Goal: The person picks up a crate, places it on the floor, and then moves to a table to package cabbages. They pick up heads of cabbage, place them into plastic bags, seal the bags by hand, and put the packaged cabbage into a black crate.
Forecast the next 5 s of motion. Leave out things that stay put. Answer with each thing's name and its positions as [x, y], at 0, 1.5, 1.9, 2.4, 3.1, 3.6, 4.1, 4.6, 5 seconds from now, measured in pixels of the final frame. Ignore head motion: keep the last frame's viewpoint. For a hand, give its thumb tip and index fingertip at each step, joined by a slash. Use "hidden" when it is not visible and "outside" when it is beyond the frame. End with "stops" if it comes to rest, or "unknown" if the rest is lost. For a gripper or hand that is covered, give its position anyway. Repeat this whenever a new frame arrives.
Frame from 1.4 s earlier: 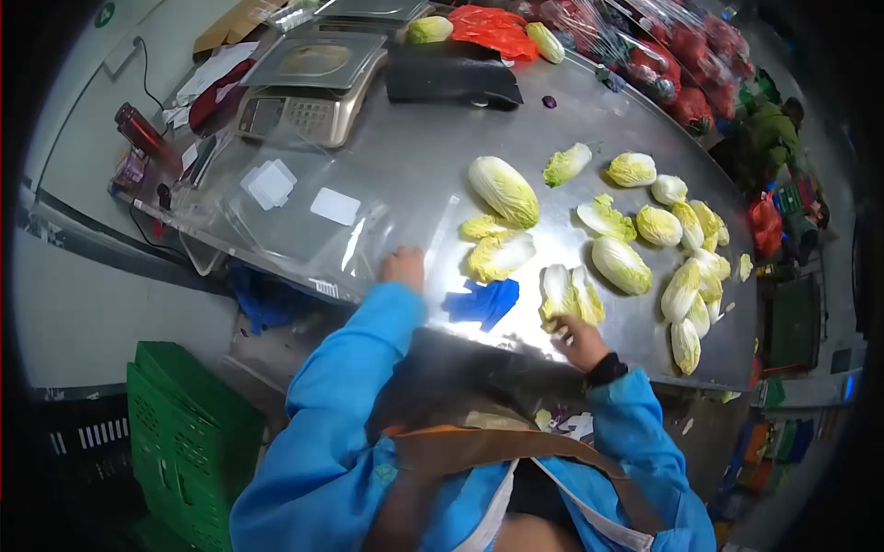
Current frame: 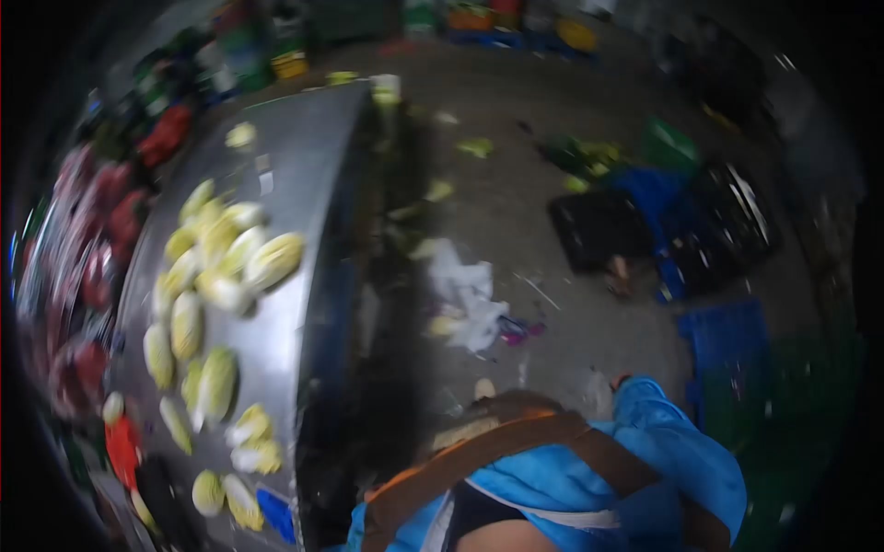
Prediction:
black folding crate: [601, 229] [592, 239] [595, 223] [572, 168] [463, 531] hidden hidden hidden hidden
left hand: [393, 481]/[392, 479] [580, 231]/[572, 222] [587, 233]/[577, 230] [596, 317]/[590, 328] [607, 477]/[603, 479] [651, 521]/[650, 524] outside outside outside
right hand: [602, 372]/[602, 366] [599, 242]/[604, 251] [608, 222]/[605, 226] [585, 156]/[583, 159] [483, 493]/[432, 525] unknown

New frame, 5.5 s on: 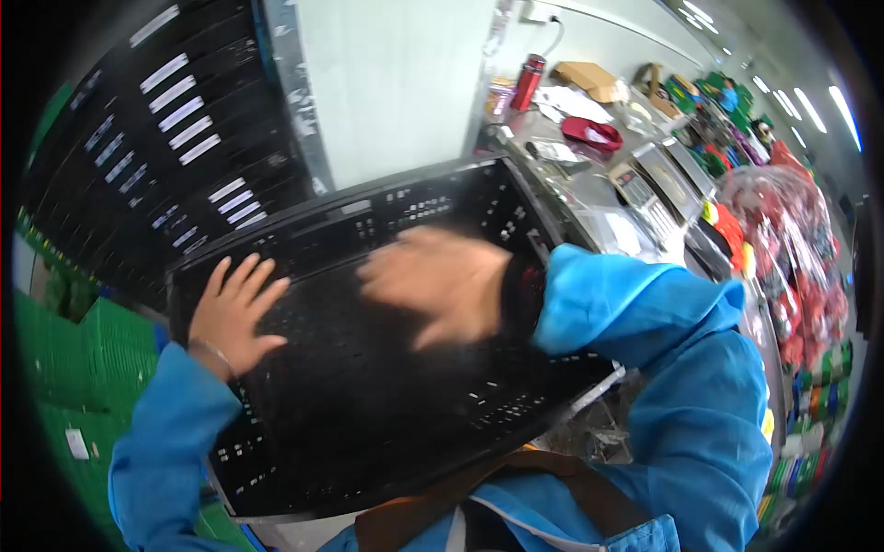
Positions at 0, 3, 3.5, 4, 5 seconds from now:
black folding crate: [394, 352] hidden hidden [329, 300] [365, 314]

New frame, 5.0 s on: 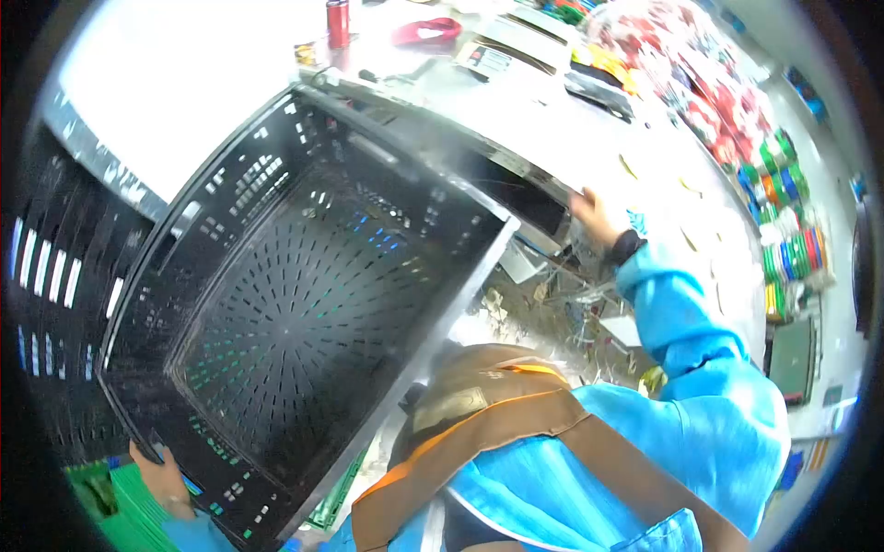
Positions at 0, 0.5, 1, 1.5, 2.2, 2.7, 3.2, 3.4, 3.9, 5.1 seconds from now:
black folding crate: [297, 317] [336, 313] [319, 239] stops
large green napa cabbage: hidden [694, 229] [694, 229] [694, 229] [703, 217] [617, 82] [581, 58] [581, 58] [575, 60] [667, 185]
clear plastic bag with label: hidden hidden [550, 148] [550, 148] [567, 154] [597, 147] [508, 107] [517, 121] [519, 124] [568, 134]
left hand: [156, 447]/[130, 435] [435, 117]/[433, 79] [607, 195]/[603, 189] [598, 195]/[593, 194] [592, 167]/[590, 158] [613, 132]/[612, 117] [555, 141]/[551, 119] [555, 153]/[548, 132] [556, 154]/[549, 134] [607, 152]/[604, 129]
right hand: [569, 209]/[571, 197] [581, 355]/[576, 349] [643, 322]/[641, 318] [707, 267]/[710, 260] [714, 215]/[697, 209] [612, 88]/[609, 68] [602, 37]/[599, 24] [600, 54]/[593, 35] [574, 69]/[567, 45] [716, 210]/[715, 219]

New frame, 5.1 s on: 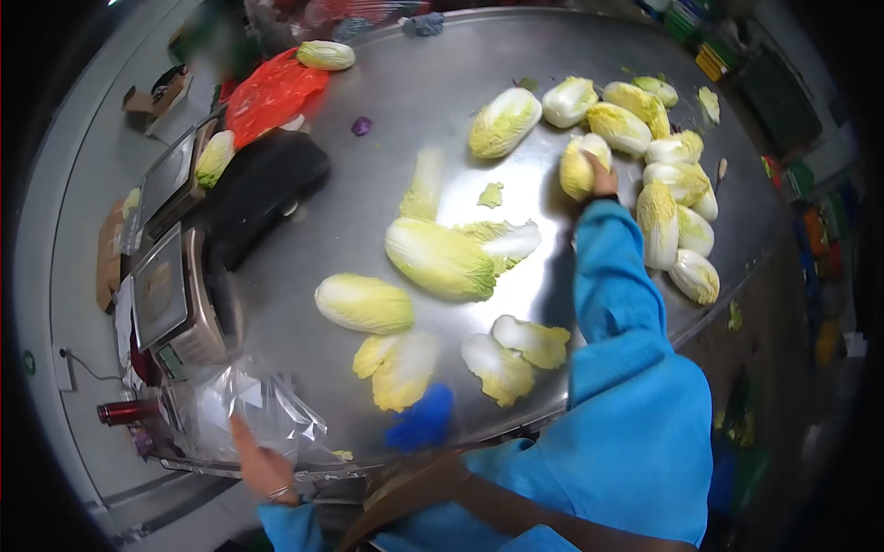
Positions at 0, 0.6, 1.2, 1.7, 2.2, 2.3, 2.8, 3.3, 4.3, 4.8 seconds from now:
yellow napa cabbage: [583, 166] [380, 502] [293, 510] [309, 476] [331, 421] [347, 408] [351, 540] [361, 546] [375, 531] [363, 538]
clear plastic bag with label: [256, 411] [289, 476] [247, 480] [296, 439] [321, 427] [335, 426] [360, 508] [367, 508] [382, 501] [372, 506]
left hand: [281, 449]/[251, 417] [344, 523]/[314, 495] [356, 530]/[350, 516] [332, 523]/[324, 521] [413, 521]/[412, 517] [418, 538]/[420, 532] outside/[412, 550] [399, 537]/[383, 525] [431, 550]/[430, 545] [400, 544]/[405, 534]
right hand: [586, 154]/[596, 158] [400, 504]/[359, 458] [336, 524]/[298, 475] [332, 486]/[322, 437] [368, 404]/[379, 350] [368, 403]/[382, 349] outside/[395, 545] outside [433, 549]/[431, 542] [579, 494]/[561, 478]

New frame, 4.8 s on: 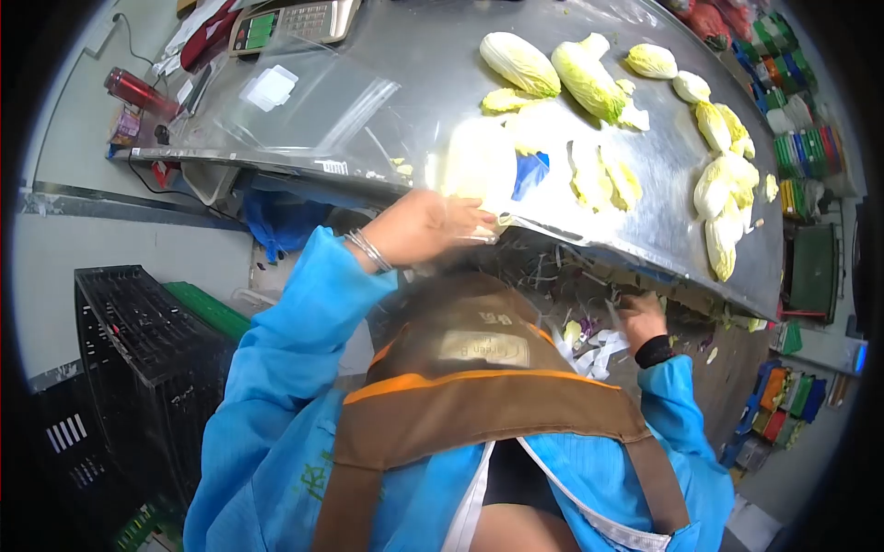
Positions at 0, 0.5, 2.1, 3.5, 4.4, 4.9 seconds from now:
yellow napa cabbage: [478, 166] [488, 180] hidden hidden hidden hidden
pale yellow napa cabbage: [714, 188] [714, 188] [714, 188] [679, 172] [536, 175] [499, 112]
clear plastic bag with label: [307, 103] [307, 103] [307, 103] [316, 102] [421, 78] [411, 64]
left hand: [478, 235]/[489, 228] [453, 165]/[444, 185] [131, 348]/[130, 347] [310, 128]/[308, 114] [448, 123]/[456, 76] [486, 143]/[496, 75]
right hand: [620, 328]/[613, 297] [527, 171]/[529, 184] [286, 204]/[263, 192] [701, 172]/[697, 181] [578, 161]/[542, 170] [516, 142]/[515, 90]

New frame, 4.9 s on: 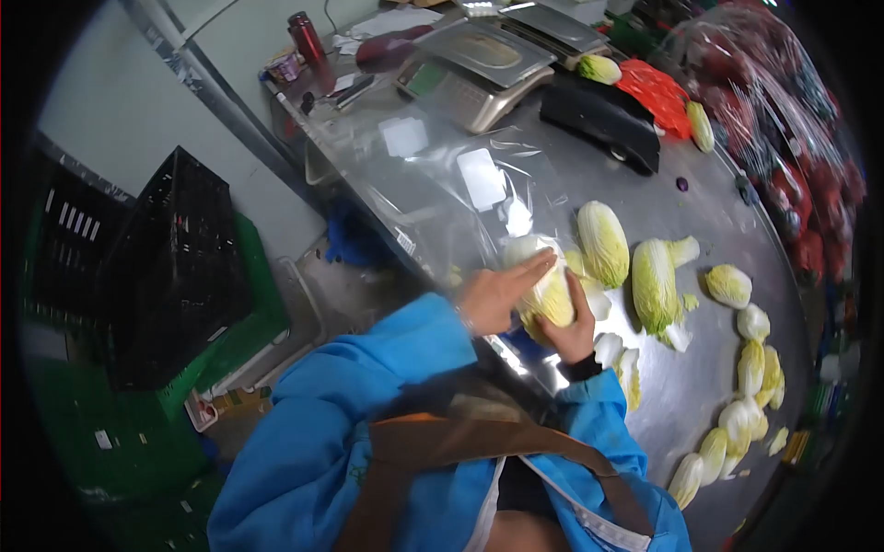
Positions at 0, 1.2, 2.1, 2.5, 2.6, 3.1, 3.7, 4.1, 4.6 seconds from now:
pale yellow napa cabbage: [541, 286] [473, 316] [456, 346] [453, 329] [454, 332] [502, 304] [105, 185] [142, 248] hidden
clear plastic bag with label: [500, 207] [472, 322] [461, 346] [454, 335] [458, 336] [497, 305] [226, 194] [156, 254] hidden
left hand: [512, 307]/[552, 258] [450, 401]/[459, 411] [434, 390]/[446, 379] [438, 362]/[458, 362] [437, 360]/[457, 360] [477, 299]/[496, 281] [203, 178]/[226, 169] [143, 242]/[153, 250] [217, 116]/[219, 113]
right hand: [541, 317]/[569, 273] [489, 334]/[529, 313] [432, 404]/[446, 403] [541, 480]/[555, 457] [535, 445]/[565, 417] [540, 334]/[543, 303] [330, 270]/[333, 224] [380, 244]/[380, 239] [388, 284]/[391, 274]

